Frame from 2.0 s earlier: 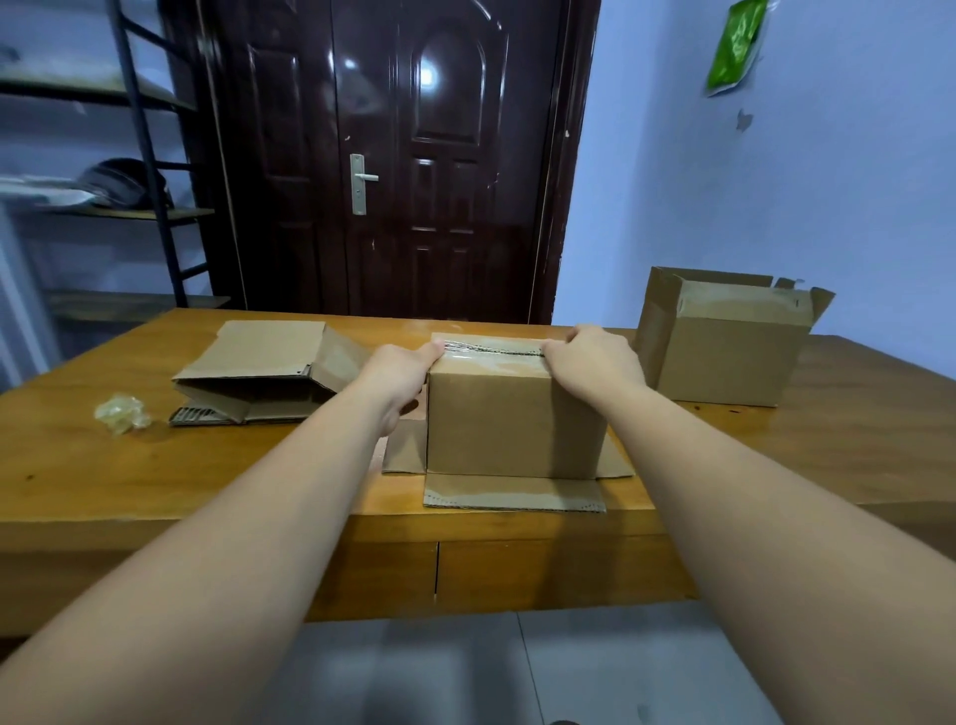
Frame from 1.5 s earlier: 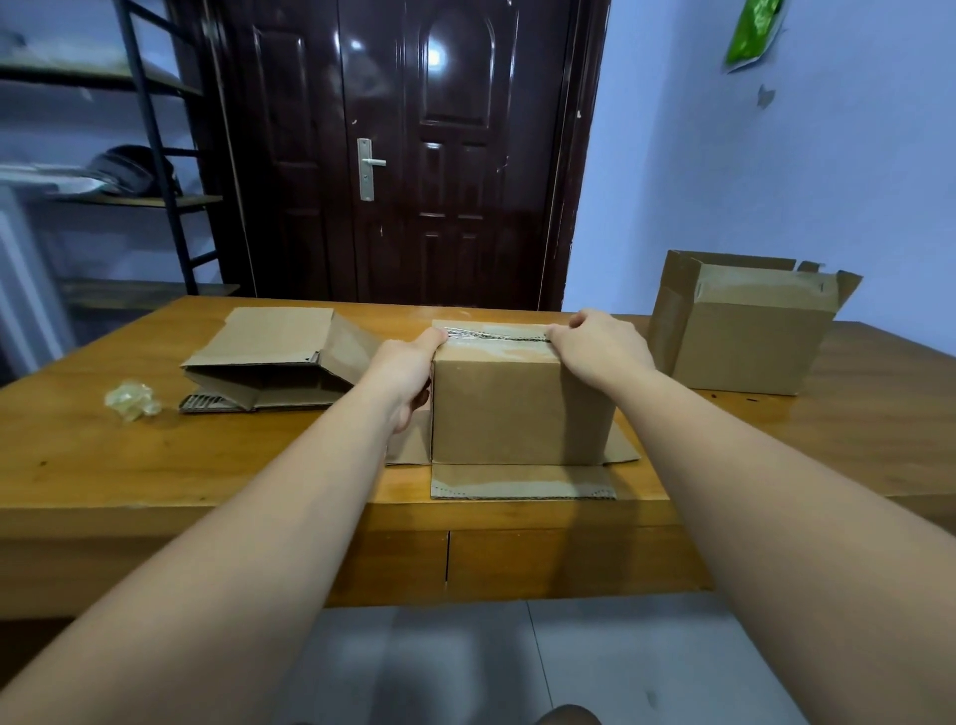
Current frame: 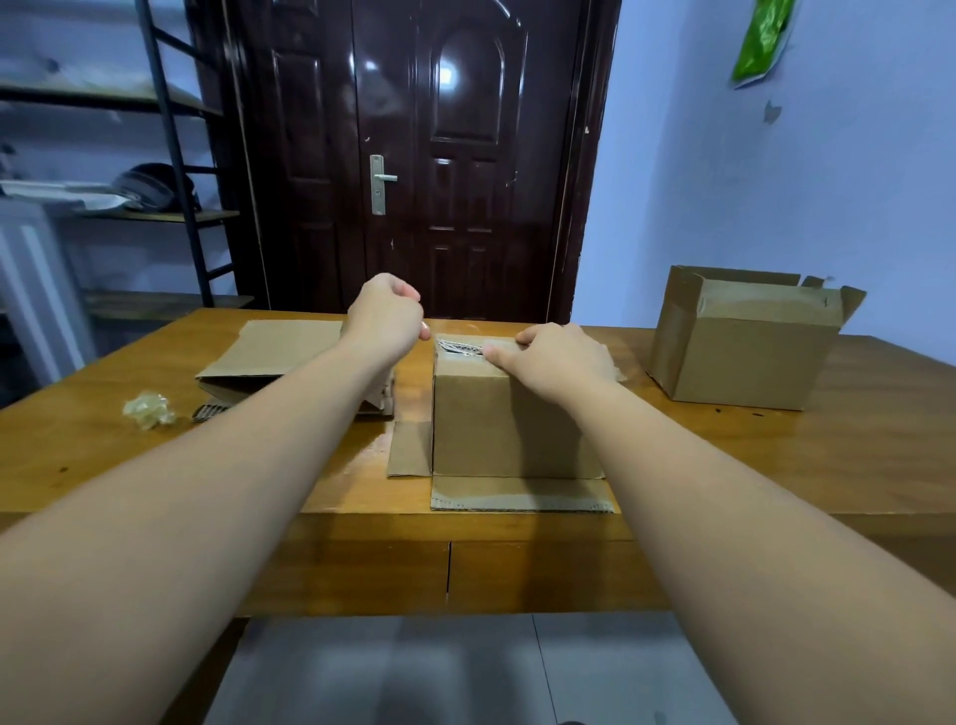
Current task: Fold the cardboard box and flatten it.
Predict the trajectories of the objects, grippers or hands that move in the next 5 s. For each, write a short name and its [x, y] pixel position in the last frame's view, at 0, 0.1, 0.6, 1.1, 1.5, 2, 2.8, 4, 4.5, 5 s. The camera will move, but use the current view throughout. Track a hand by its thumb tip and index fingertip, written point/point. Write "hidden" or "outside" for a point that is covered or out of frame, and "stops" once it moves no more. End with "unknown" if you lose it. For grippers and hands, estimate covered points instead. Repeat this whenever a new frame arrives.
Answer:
piece of transparent tape: [453, 345] [456, 345] [522, 322] [508, 327] [549, 314] [656, 329] [613, 363] [649, 374] [577, 316] [538, 318]
left hand: [405, 312]/[419, 295] [423, 303]/[439, 288] [529, 271]/[542, 255] [460, 286]/[452, 267] [523, 339]/[507, 334] [532, 342]/[514, 340] [526, 337]/[513, 341] [524, 338]/[511, 340] [525, 339]/[510, 341] [515, 340]/[504, 336]
right hand: [483, 342]/[519, 342] [482, 343]/[518, 343] [489, 337]/[513, 337] [540, 337]/[535, 354] [582, 312]/[582, 325] [662, 344]/[647, 332] [577, 311]/[586, 345] [660, 366]/[665, 359] [588, 286]/[567, 299] [512, 296]/[514, 292]

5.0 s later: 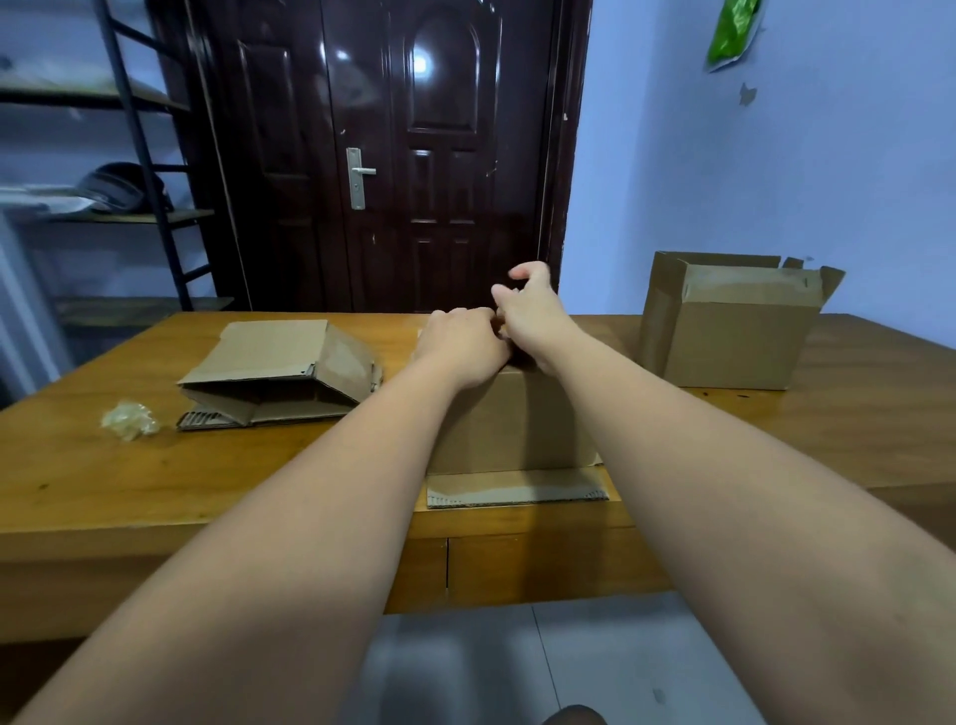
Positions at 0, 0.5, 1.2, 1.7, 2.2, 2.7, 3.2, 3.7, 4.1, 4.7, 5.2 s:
small brown cardboard box: [509, 419] [505, 418] [485, 416] [493, 410] [492, 411] [491, 407] [492, 411] [473, 421] [512, 418] [533, 441] [532, 430]
piece of transparent tape: [524, 310] [488, 314] [396, 315] hidden hidden hidden hidden [115, 428] stops
left hand: [503, 332]/[491, 329] [493, 303]/[485, 290] [386, 281]/[400, 317] [140, 383]/[158, 371] [142, 412]/[137, 424] [149, 432]/[145, 435] [194, 386]/[185, 354] [398, 317]/[407, 349] [425, 342]/[436, 354] [434, 366]/[453, 368] [439, 378]/[495, 385]
right hand: [498, 288]/[500, 284] [493, 296]/[498, 291] [436, 331]/[446, 338] [363, 356]/[402, 351] [369, 357]/[404, 349] [367, 360]/[402, 352] [362, 362]/[395, 344] [366, 392]/[411, 321] [563, 224]/[556, 307] [600, 365]/[573, 363] [562, 386]/[562, 373]

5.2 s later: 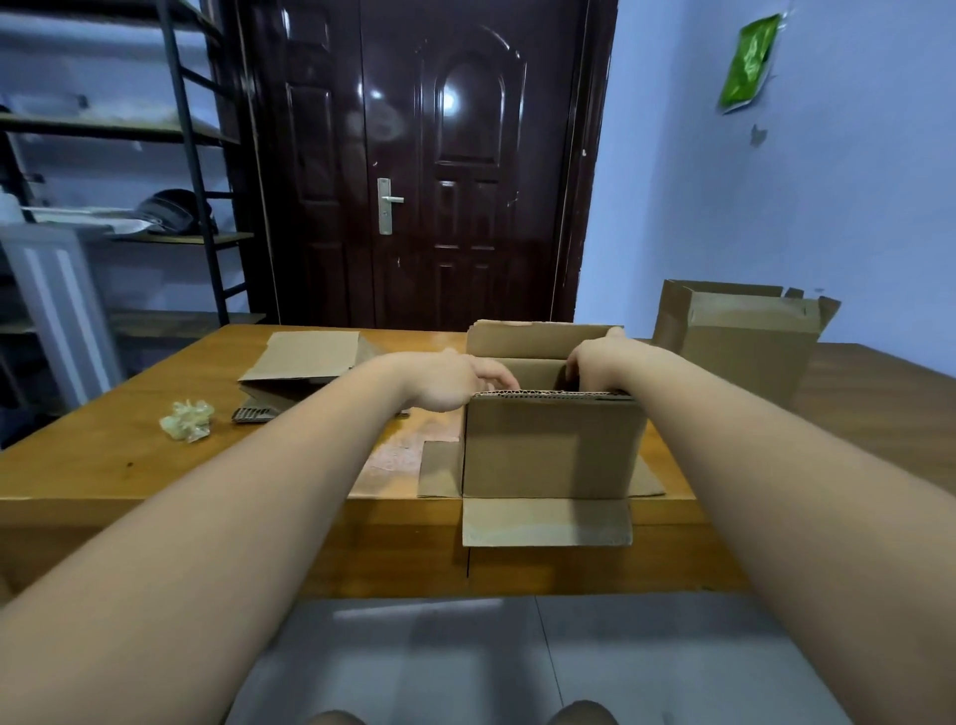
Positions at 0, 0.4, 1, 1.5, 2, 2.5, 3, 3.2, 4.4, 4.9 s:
small brown cardboard box: [548, 432] [548, 431] [540, 417] [525, 393] [478, 326] [464, 324] [379, 334] [395, 372] [361, 366] [370, 365]
collapsed cardboard box: [306, 368] [306, 368] [306, 368] [306, 368] [306, 368] [316, 379] [356, 387] [368, 383] stops
left hand: [469, 382]/[517, 391] [521, 378]/[522, 390] [470, 322]/[446, 299] [473, 401]/[464, 383] [357, 318]/[373, 329] [336, 416]/[302, 389] [344, 418]/[332, 394] [333, 417]/[323, 391] [342, 418]/[350, 369] [352, 395]/[354, 383]
right hand: [576, 394]/[576, 384] [595, 353]/[564, 358] [645, 346]/[629, 325] [643, 302]/[622, 329] [566, 360]/[566, 354] [531, 364]/[535, 366] [454, 364]/[471, 343] [460, 385]/[439, 372] [411, 402]/[414, 380] [419, 405]/[420, 386]

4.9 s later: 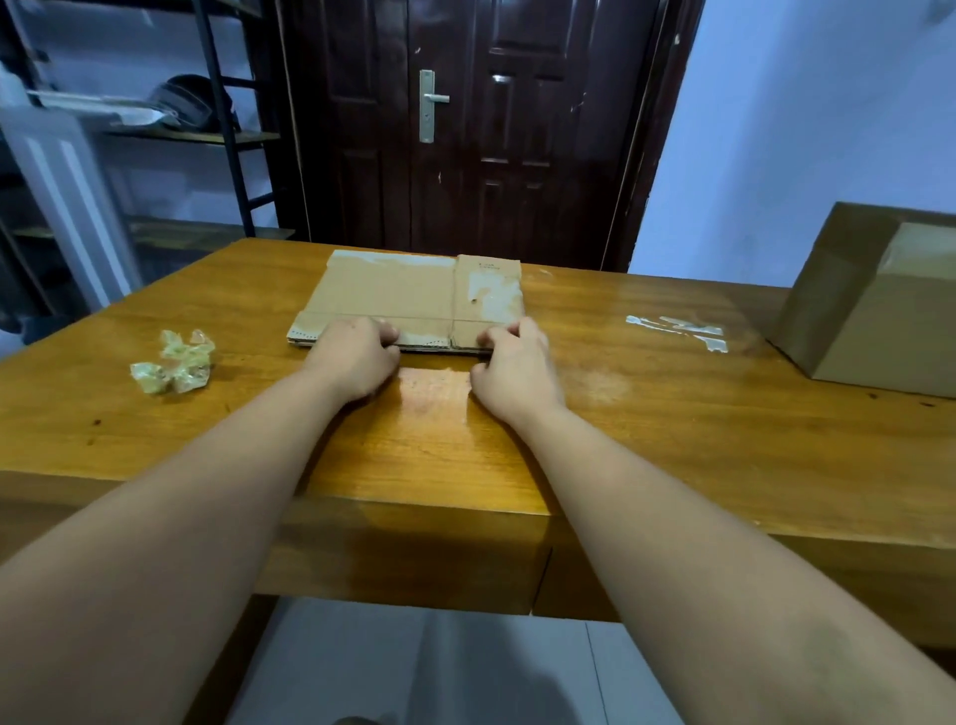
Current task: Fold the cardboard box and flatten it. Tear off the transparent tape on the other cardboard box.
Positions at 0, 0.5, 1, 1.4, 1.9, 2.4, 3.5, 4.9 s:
small brown cardboard box: [414, 299] [412, 268] [441, 261] [441, 261] [481, 283] [472, 304] [453, 267] [453, 267]
taller brown cardboard box: [874, 302] [874, 302] [874, 302] [874, 302] [874, 302] [874, 302] [863, 315] [595, 259]
left hand: [394, 342]/[396, 324] [406, 343]/[406, 268] [536, 344]/[557, 275] [689, 363]/[701, 307] [627, 285]/[555, 262] [575, 337]/[514, 331] [711, 355]/[717, 333] [421, 224]/[509, 246]
right hand: [480, 361]/[481, 334] [498, 356]/[503, 284] [590, 341]/[619, 263] [739, 361]/[765, 290] [891, 294]/[905, 203] [908, 297]/[942, 191] [912, 255]/[877, 270] [751, 343]/[733, 342]

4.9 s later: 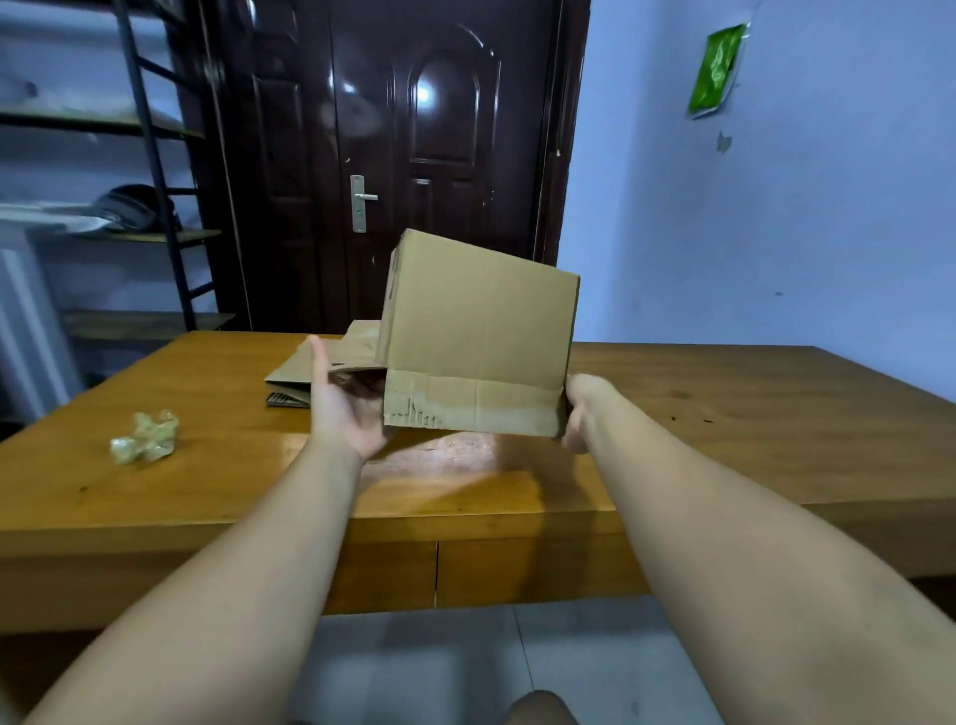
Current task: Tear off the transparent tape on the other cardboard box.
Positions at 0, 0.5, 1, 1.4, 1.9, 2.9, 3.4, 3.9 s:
taller brown cardboard box: [478, 335] [468, 395] [470, 425] [464, 441] [469, 445] [457, 426] stops
left hand: [326, 334]/[387, 341] [370, 428]/[389, 415] [357, 456]/[345, 403] [411, 363]/[392, 376] [415, 365]/[397, 374] [412, 356]/[392, 379] stops
right hand: [550, 389]/[534, 390] [552, 427]/[536, 432] [568, 451]/[551, 450] [558, 457]/[561, 471] [515, 356]/[525, 380] [509, 344]/[523, 370] [509, 344]/[524, 370] [500, 341]/[528, 367]

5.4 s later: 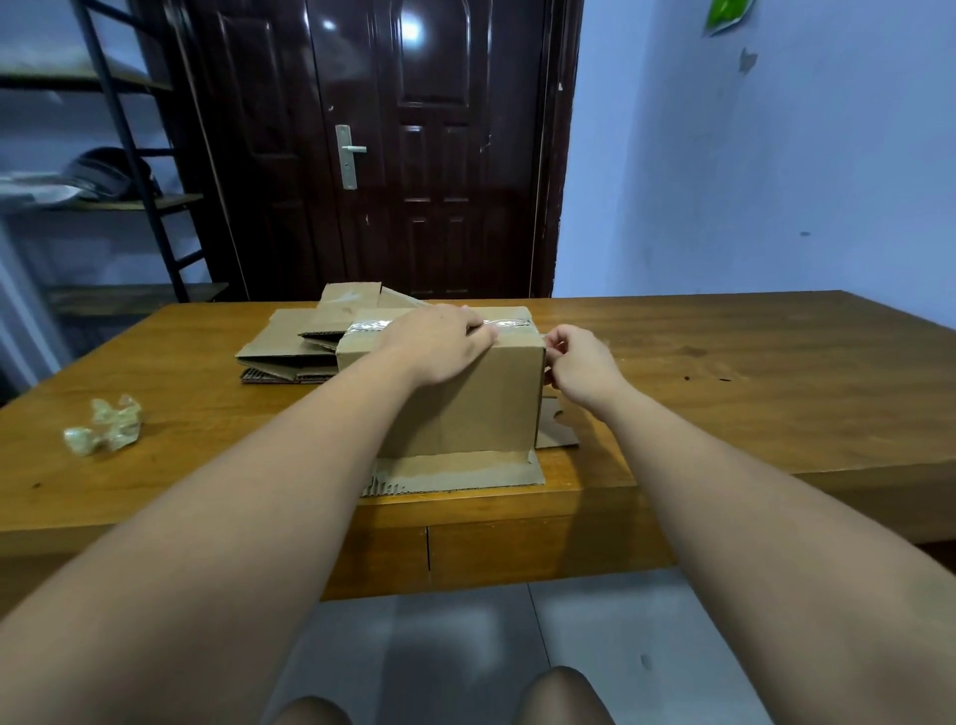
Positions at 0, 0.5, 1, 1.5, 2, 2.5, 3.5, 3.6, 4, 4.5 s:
strip of transparent tape: [511, 323] [519, 325] [516, 321] [460, 308] [436, 269] [410, 251] [331, 373] [331, 374] [342, 349] [340, 371]
left hand: [493, 321]/[482, 330] [491, 318]/[482, 326] [496, 322]/[483, 328] [481, 308]/[467, 335] [433, 291]/[449, 301] [416, 288]/[399, 276] [345, 322]/[365, 341] [342, 325]/[360, 346] [340, 339]/[352, 341] [328, 370]/[343, 363]
right hand: [549, 344]/[539, 354] [556, 308]/[541, 317] [545, 311]/[551, 289] [447, 259]/[437, 259] [501, 330]/[481, 321] [445, 313]/[477, 317] [448, 315]/[469, 321] stops

